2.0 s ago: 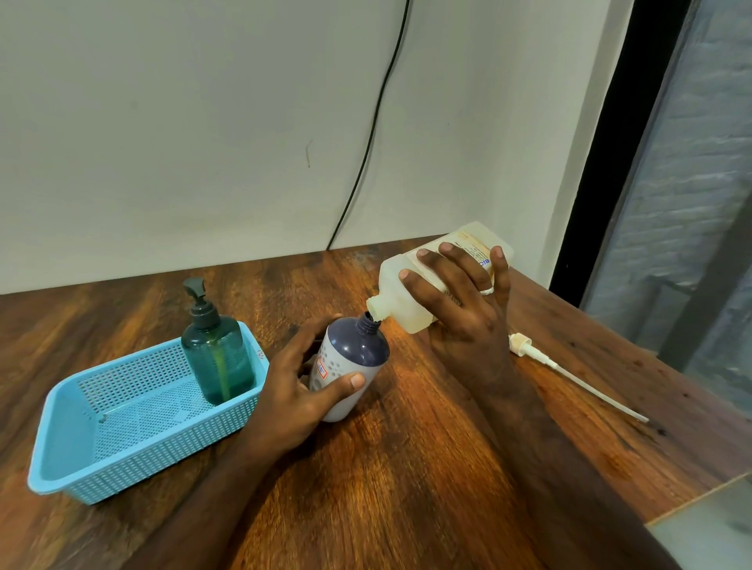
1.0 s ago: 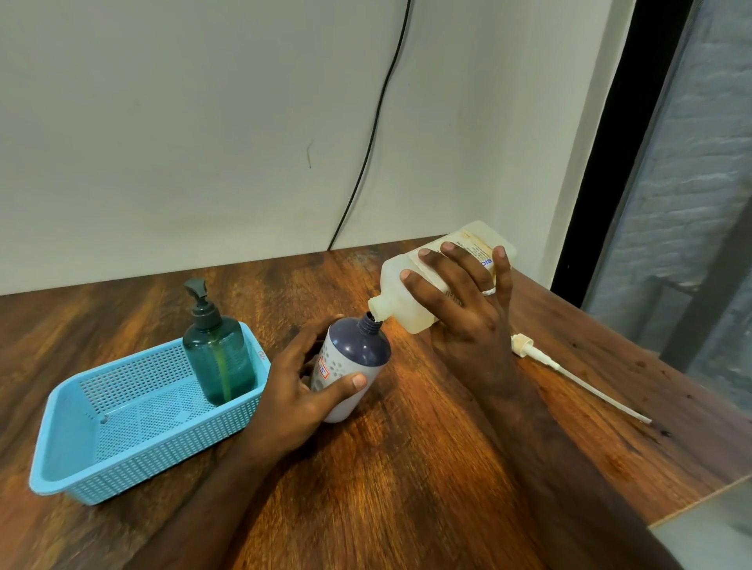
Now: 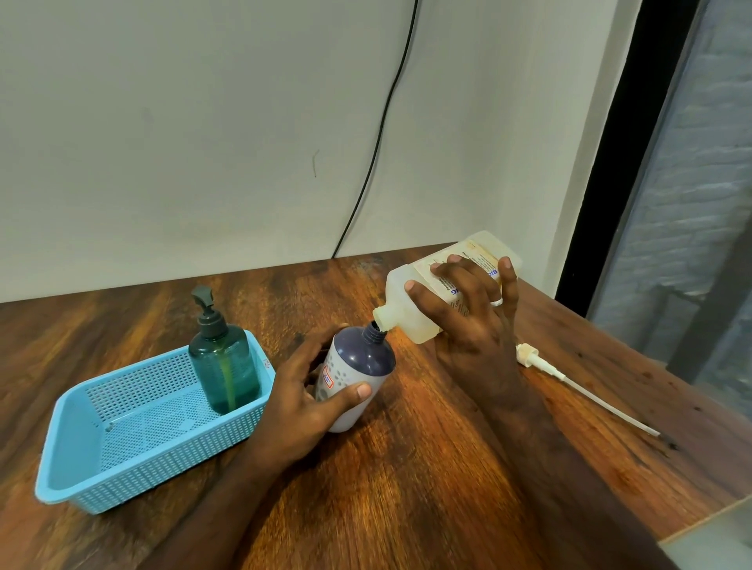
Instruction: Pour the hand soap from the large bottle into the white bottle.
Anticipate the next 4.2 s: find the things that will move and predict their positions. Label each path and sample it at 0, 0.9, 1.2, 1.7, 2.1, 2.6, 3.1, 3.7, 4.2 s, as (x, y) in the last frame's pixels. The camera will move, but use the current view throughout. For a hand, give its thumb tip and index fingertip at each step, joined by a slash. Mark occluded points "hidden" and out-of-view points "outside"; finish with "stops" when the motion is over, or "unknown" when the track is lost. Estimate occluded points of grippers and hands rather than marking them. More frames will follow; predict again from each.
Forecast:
right hand: (426, 312)/(422, 273) (432, 312)/(428, 277) (434, 310)/(427, 277) (433, 310)/(425, 276) (432, 308)/(424, 277) (434, 309)/(421, 275) (434, 309)/(423, 275) (447, 305)/(427, 276) (448, 300)/(422, 273)

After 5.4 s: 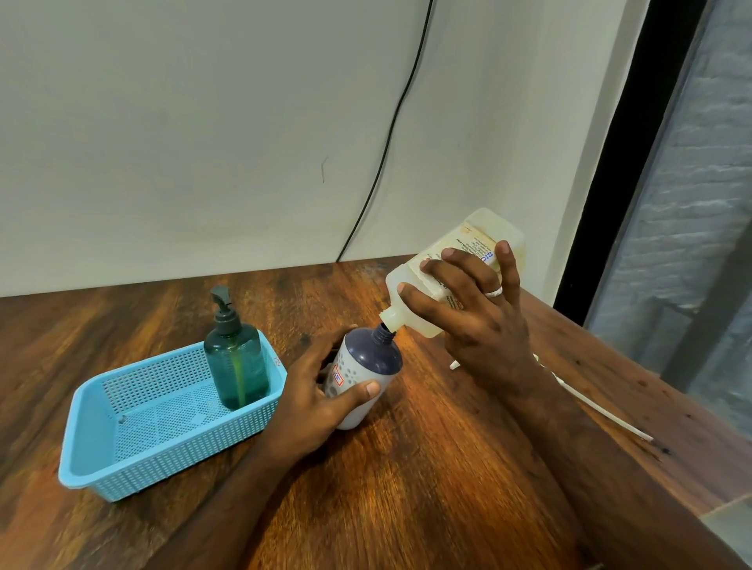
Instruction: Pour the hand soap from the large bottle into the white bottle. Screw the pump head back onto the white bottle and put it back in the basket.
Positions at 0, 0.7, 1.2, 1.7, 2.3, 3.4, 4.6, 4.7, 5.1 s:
large translucent hand soap bottle: (451, 271) (441, 267) (437, 296) (405, 306) (407, 333) stops
white bottle with purple top: (362, 377) (357, 375) (359, 376) (362, 373) (358, 372) (391, 384) stops
white pump head with short tube: (455, 365) (455, 365) (455, 365) (455, 365) (455, 365) (471, 360) (418, 276) (407, 293) (399, 300)
left hand: (377, 382)/(358, 328) (371, 379)/(354, 325) (374, 379)/(356, 326) (376, 378)/(351, 327) (372, 385)/(345, 330) (409, 409)/(379, 340) (399, 397)/(377, 342) (399, 397)/(378, 342) (398, 390)/(382, 337)
right hand: (442, 288)/(417, 270) (447, 286)/(414, 271) (421, 327)/(419, 277) (391, 330)/(434, 265) (395, 336)/(430, 290) (458, 358)/(470, 340) (408, 283)/(426, 265) (400, 301)/(415, 279) (396, 315)/(409, 288)

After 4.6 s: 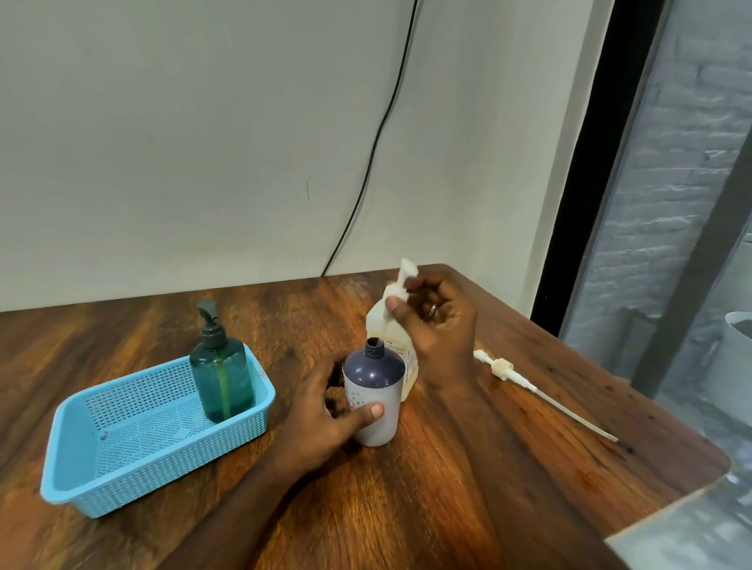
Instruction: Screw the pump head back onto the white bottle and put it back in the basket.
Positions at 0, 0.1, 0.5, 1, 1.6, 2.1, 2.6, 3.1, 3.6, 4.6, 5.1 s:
white bottle with purple top: (374, 395) (373, 394) (373, 395) (373, 395) (374, 395) (370, 394) (371, 395) (370, 395) (368, 398) (376, 392) (318, 403)
white pump head with short tube: (397, 290) (388, 306) (381, 313) (376, 335) (373, 337) (375, 337) (374, 337) (374, 338) (369, 340) (377, 336) (321, 329)
left hand: (383, 406)/(361, 353) (382, 406)/(362, 353) (382, 399)/(366, 349) (382, 401)/(363, 350) (379, 396)/(364, 343) (378, 395)/(364, 344) (379, 395)/(363, 344) (378, 396)/(361, 343) (371, 394)/(358, 343) (339, 432)/(343, 429) (251, 396)/(248, 403)
right hand: (389, 297)/(406, 280) (383, 314)/(396, 293) (379, 327)/(391, 302) (379, 342)/(385, 327) (375, 338)/(378, 327) (364, 341)/(391, 315) (366, 342)/(392, 312) (366, 339)/(394, 314) (371, 344)/(360, 331) (364, 408)/(388, 331) (271, 420)/(321, 338)

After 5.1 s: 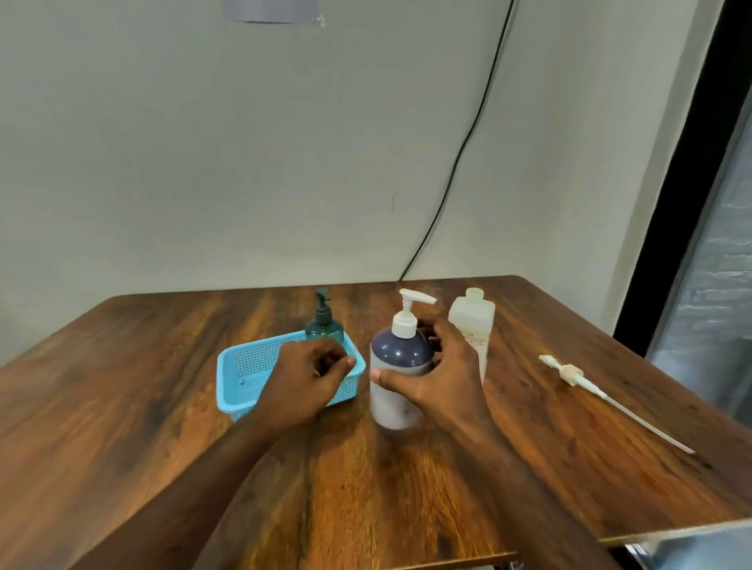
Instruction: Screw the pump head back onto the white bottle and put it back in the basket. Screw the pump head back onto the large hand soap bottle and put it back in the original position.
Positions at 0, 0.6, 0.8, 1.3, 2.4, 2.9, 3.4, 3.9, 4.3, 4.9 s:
white bottle with purple top: (399, 377) (273, 354) (276, 367) (298, 287) stops
white pump head with short tube: (405, 317) (278, 301) (281, 320) (295, 257) stops
cream pump head with long tube: (590, 387) (590, 387) (590, 387) (590, 387) (590, 387) (590, 387) (590, 387) (590, 387) (590, 387) (576, 378)
light blue plastic basket: (282, 376) (282, 376) (282, 376) (282, 376) (298, 355) (307, 306) (318, 299) stops
green pump bottle: (324, 329) (324, 329) (324, 329) (324, 329) (330, 327) (334, 284) (342, 278) stops
left hand: (353, 360)/(350, 365) (223, 340)/(221, 350) (219, 347)/(217, 356) (210, 359)/(201, 369) (233, 354)/(232, 365) (255, 300)/(256, 309) (270, 295)/(277, 300) (264, 286)/(265, 288) (356, 315)/(352, 322) (446, 343)/(444, 352)
right hand: (370, 375)/(409, 319) (215, 340)/(269, 308) (218, 359)/(275, 323) (256, 363)/(296, 329) (357, 338)/(354, 347) (356, 299)/(354, 302) (360, 295)/(359, 298) (357, 300)/(359, 296) (388, 330)/(385, 327) (563, 364)/(575, 351)

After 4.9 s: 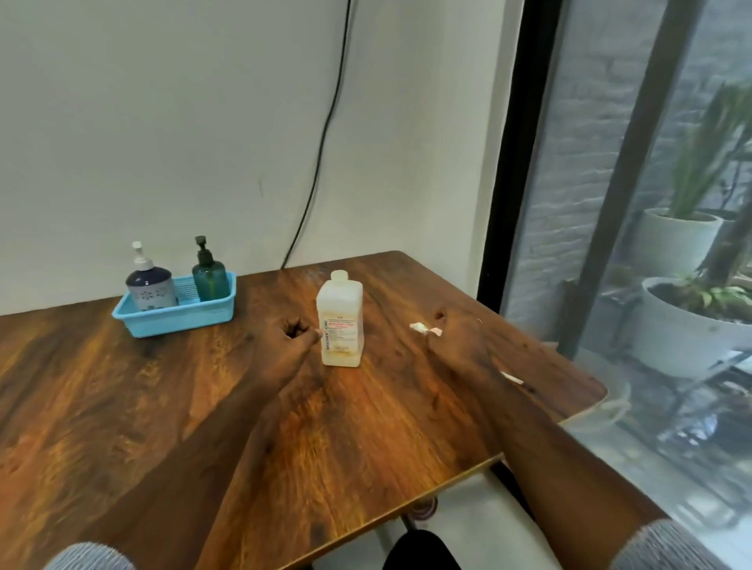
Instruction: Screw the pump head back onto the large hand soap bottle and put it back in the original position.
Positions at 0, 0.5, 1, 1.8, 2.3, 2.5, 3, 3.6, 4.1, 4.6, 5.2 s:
large translucent hand soap bottle: (341, 320) (341, 320) (343, 320) (290, 318) (285, 321) (287, 322) (288, 322) (288, 323) stops
cream pump head with long tube: (447, 338) (423, 301) (396, 220) (328, 249) (314, 276) (324, 281) (324, 282) (332, 285) (330, 283) (321, 281) (321, 281)
left hand: (317, 331)/(315, 340) (326, 326)/(308, 315) (353, 321)/(337, 291) (300, 321)/(279, 287) (295, 328)/(279, 309) (296, 325)/(281, 308) (296, 327)/(280, 303) (296, 329)/(278, 299) stops
right hand: (425, 331)/(434, 318) (412, 284)/(420, 276) (402, 195)/(417, 199) (320, 230)/(335, 222) (292, 276)/(301, 260) (296, 281)/(303, 267) (309, 275)/(309, 264) (295, 277)/(315, 265) (289, 277)/(311, 266) (301, 273)/(312, 263) (301, 277)/(303, 267)

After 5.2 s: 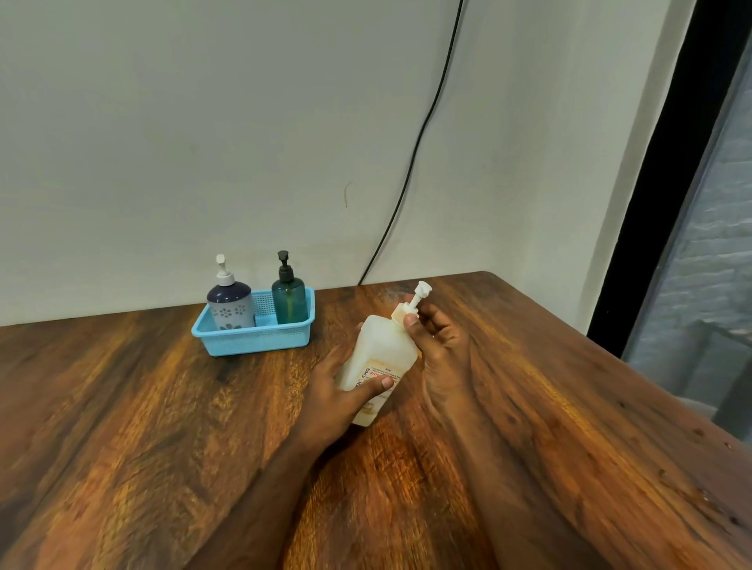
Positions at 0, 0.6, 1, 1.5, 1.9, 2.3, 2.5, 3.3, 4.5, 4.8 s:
right hand: (406, 314)/(408, 300) (394, 319)/(414, 299) (403, 320)/(423, 295) (400, 324)/(415, 301) (406, 316)/(413, 301) (409, 308)/(422, 297) (418, 312)/(418, 298) (408, 318)/(412, 299) stops

